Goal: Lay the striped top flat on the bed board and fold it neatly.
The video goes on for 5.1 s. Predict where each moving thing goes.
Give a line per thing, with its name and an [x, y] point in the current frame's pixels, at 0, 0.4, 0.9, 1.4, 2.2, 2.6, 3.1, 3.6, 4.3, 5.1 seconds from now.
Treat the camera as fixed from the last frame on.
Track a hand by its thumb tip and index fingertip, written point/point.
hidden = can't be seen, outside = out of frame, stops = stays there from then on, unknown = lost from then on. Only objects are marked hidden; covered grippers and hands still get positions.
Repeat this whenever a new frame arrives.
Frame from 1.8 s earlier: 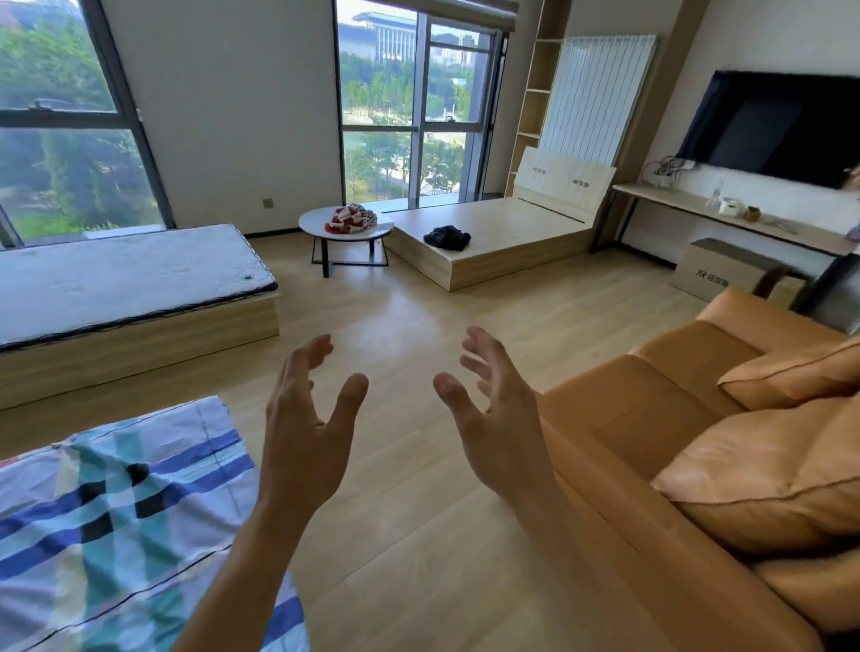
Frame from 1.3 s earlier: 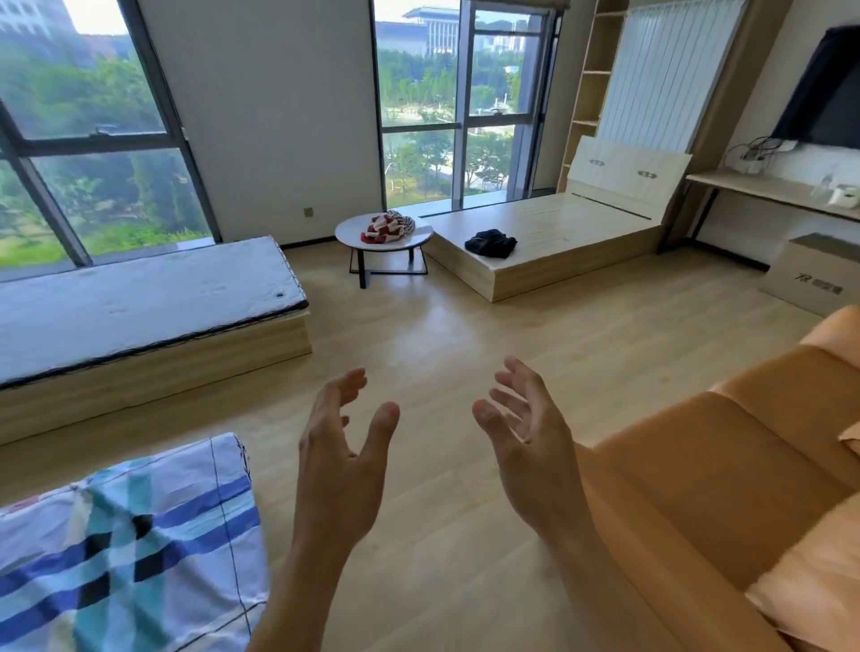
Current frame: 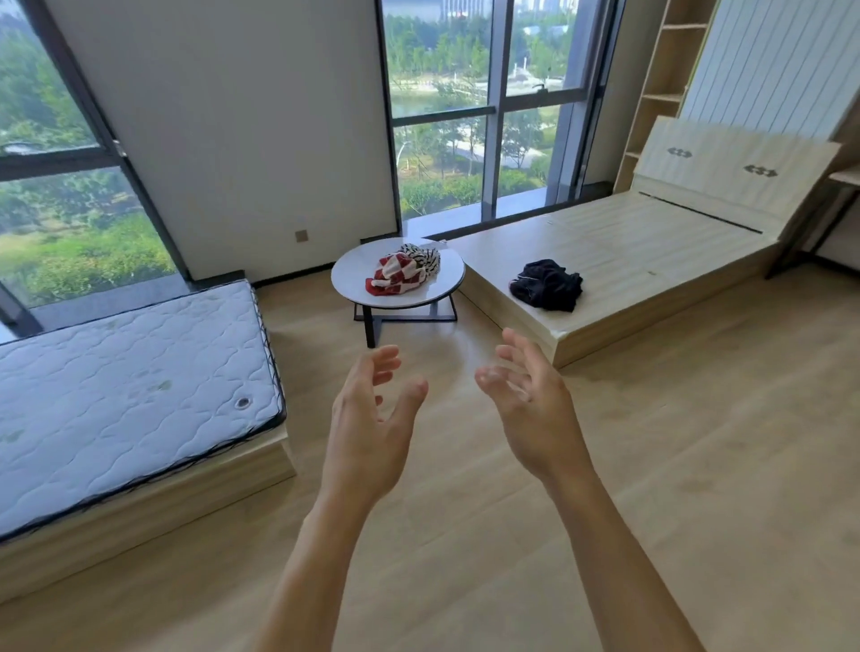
black and white striped top: [422, 258] [422, 258] [422, 258] [422, 258] [422, 258] [411, 259] [414, 276] [437, 228] [541, 171] [599, 196]
red and white argyle sweater: [395, 274] [395, 274] [395, 274] [395, 274] [395, 274] [391, 280] [392, 305] [410, 256] [507, 219] [558, 248]
left hand: [420, 375]/[402, 346] [441, 239]/[430, 225] [448, 184]/[441, 181] [447, 167]/[441, 165] [413, 212]/[406, 218] [406, 247]/[392, 246] [399, 266]/[396, 258] [416, 207]/[418, 200] [515, 149]/[517, 143] [578, 159]/[582, 154]
right hand: [482, 365]/[504, 324] [476, 231]/[491, 215] [468, 185]/[478, 177] [454, 165]/[461, 164] [422, 212]/[426, 215] [405, 234]/[411, 230] [413, 253]/[413, 253] [434, 191]/[431, 190] [537, 117]/[533, 111] [608, 124]/[610, 127]

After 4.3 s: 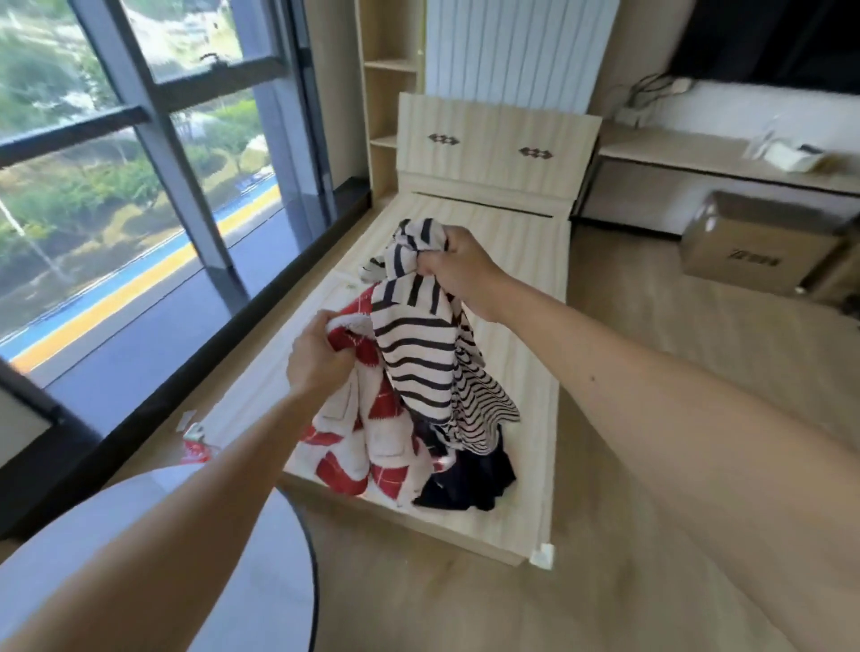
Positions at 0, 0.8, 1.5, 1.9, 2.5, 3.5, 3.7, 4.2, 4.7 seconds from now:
black and white striped top: [430, 347] [544, 326] [549, 204] [562, 161] [561, 146] [554, 85] [552, 91] [546, 106] [547, 98]
red and white argyle sweater: [352, 410] [436, 381] [442, 377] stops
left hand: [362, 341]/[354, 318] [480, 281]/[476, 264] [557, 133]/[560, 142] [588, 60]/[590, 59] [571, 81]/[564, 76] [569, 3]/[568, 2] outside outside outside
right hand: [427, 268]/[419, 262] [567, 221]/[565, 225] [602, 113]/[597, 111] [612, 84]/[611, 85] [589, 53]/[582, 56] outside outside [542, 43]/[536, 38] outside/[550, 2]

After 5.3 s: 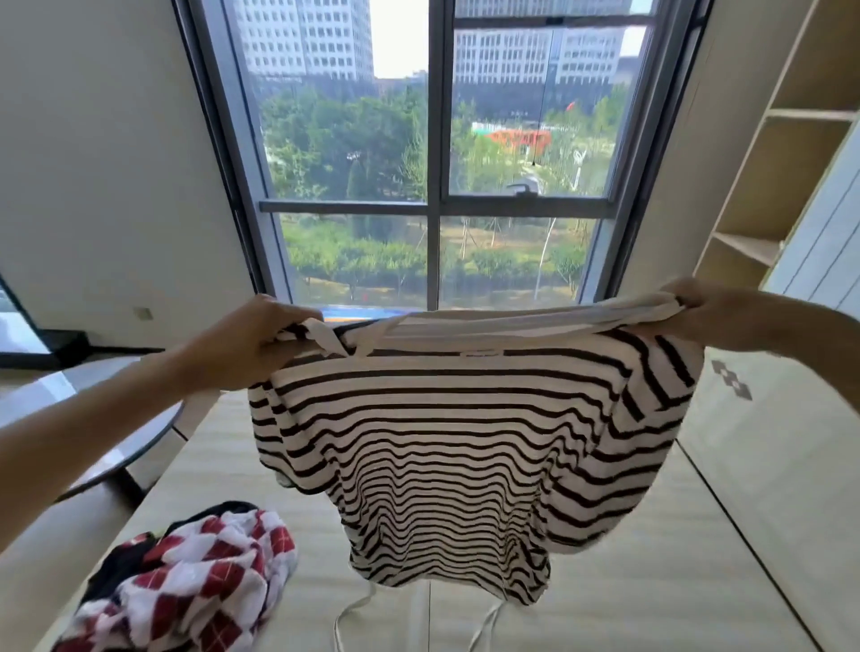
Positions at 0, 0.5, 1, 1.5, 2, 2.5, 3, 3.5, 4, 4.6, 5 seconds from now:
black and white striped top: [457, 450] [459, 484] [450, 524] [451, 571] [451, 571] [450, 562] [452, 546] [450, 555] [453, 553] [457, 552] [460, 533]
left hand: [336, 342]/[325, 352] [382, 357]/[390, 357] [402, 424]/[396, 411] [429, 636]/[413, 600] [451, 559]/[437, 538] [454, 561]/[438, 536] [454, 562]/[438, 537] [453, 562]/[437, 536] [451, 555]/[437, 535] [371, 481]/[369, 486] [435, 463]/[436, 463]
right hand: [613, 332]/[633, 352] [562, 363]/[560, 369] [496, 429]/[514, 408] [468, 645]/[485, 613] [498, 542]/[510, 522] [548, 507]/[572, 501] [535, 475]/[539, 471] [491, 508]/[496, 488] [460, 563]/[472, 541] stops

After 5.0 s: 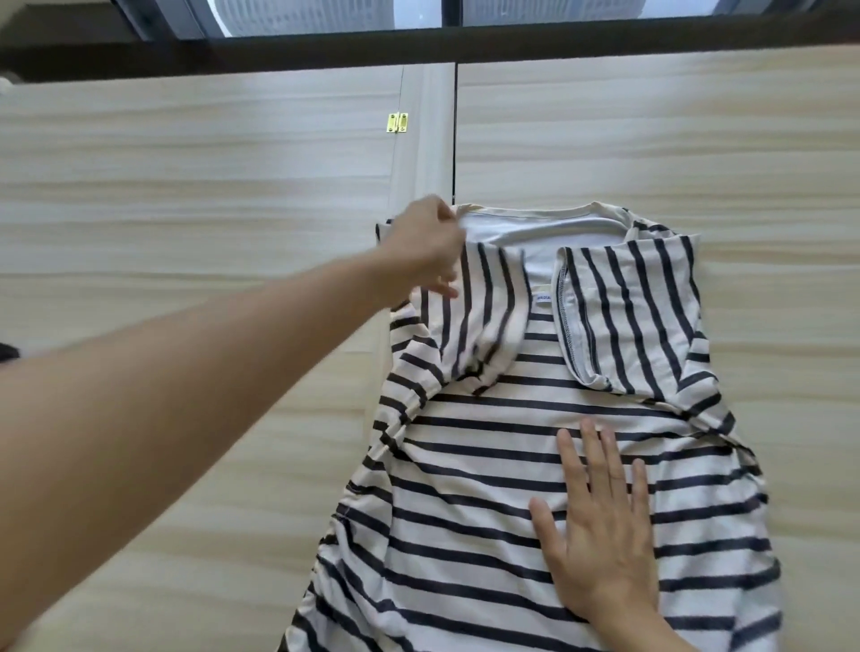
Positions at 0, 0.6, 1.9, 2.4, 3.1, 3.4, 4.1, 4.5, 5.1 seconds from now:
black and white striped top: [537, 444] [530, 430] [542, 516] outside outside outside outside outside outside
left hand: [456, 232]/[459, 230] [483, 375]/[458, 315] [438, 278]/[466, 278] [373, 458]/[419, 446] outside/[470, 629] outside/[464, 588] outside outside outside
right hand: [540, 497]/[570, 435] [601, 301]/[624, 230] [668, 318]/[653, 302] [839, 557]/[836, 528] outside/[591, 637] outside/[676, 635] [691, 593]/[749, 507] outside outside

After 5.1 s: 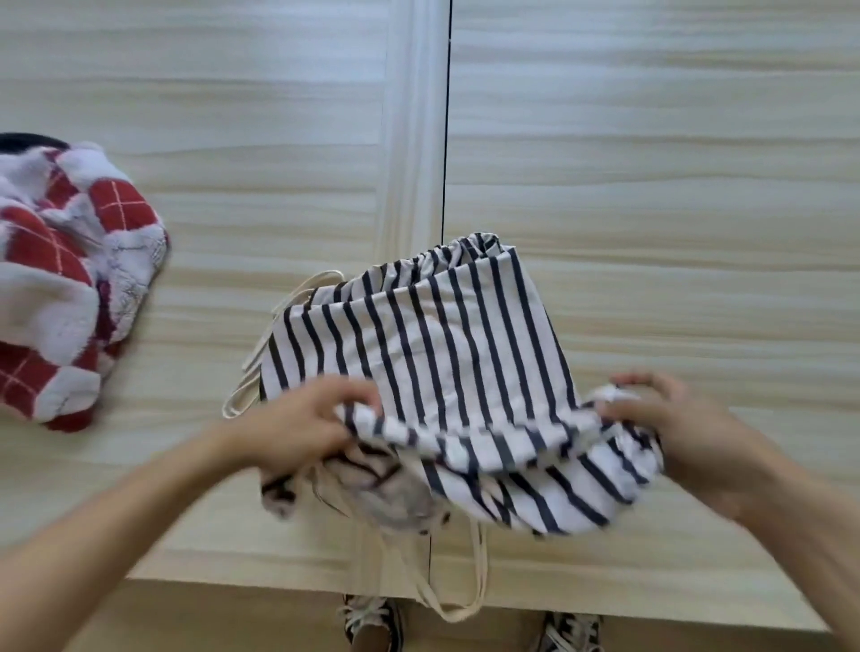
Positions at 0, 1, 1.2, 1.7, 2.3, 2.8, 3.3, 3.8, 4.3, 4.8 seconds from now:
black and white striped top: [437, 390] [416, 357] [409, 353] [398, 360] [412, 360] [379, 364] [312, 384] [430, 368] [431, 361] [364, 348]
left hand: [345, 426]/[369, 417] [355, 537]/[374, 520] [375, 504]/[373, 509] [230, 374]/[231, 342] [276, 363]/[259, 388] [111, 294]/[94, 322] [318, 263]/[336, 240] [399, 355]/[411, 332] [460, 388]/[459, 327] [379, 390]/[401, 350]
right hand: [592, 396]/[591, 379] [448, 610]/[447, 593] [434, 561]/[442, 562] [401, 361]/[386, 295] [320, 363]/[311, 336] [347, 359]/[325, 303] [249, 332]/[268, 282] [490, 350]/[482, 329] [513, 338]/[569, 303] [379, 336]/[372, 287]

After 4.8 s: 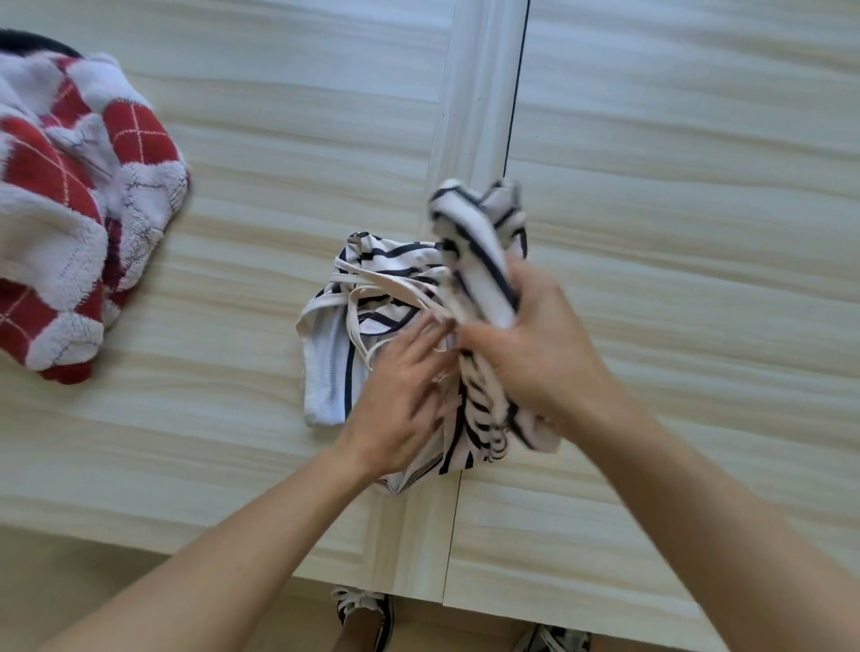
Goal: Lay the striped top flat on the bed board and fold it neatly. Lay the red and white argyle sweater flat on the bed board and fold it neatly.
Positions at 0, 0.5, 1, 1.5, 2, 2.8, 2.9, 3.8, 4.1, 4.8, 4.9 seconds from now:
black and white striped top: [423, 336] [394, 357] [402, 353] [522, 405] outside outside outside hidden hidden hidden hidden
red and white argyle sweater: [78, 208] [78, 208] [78, 208] [78, 208] [78, 208] [78, 208] [78, 208] [78, 208] [78, 208] [163, 230] [181, 181]
left hand: [422, 381]/[449, 339] [433, 302]/[449, 262] [413, 310]/[387, 229] [521, 384]/[518, 356] outside outside outside [144, 281]/[73, 214] outside unknown
right hand: [445, 325]/[443, 267] [411, 391]/[418, 331] [427, 389]/[483, 352] [563, 465]/[582, 452] outside outside outside [261, 298]/[298, 197] [77, 310]/[102, 221] unknown

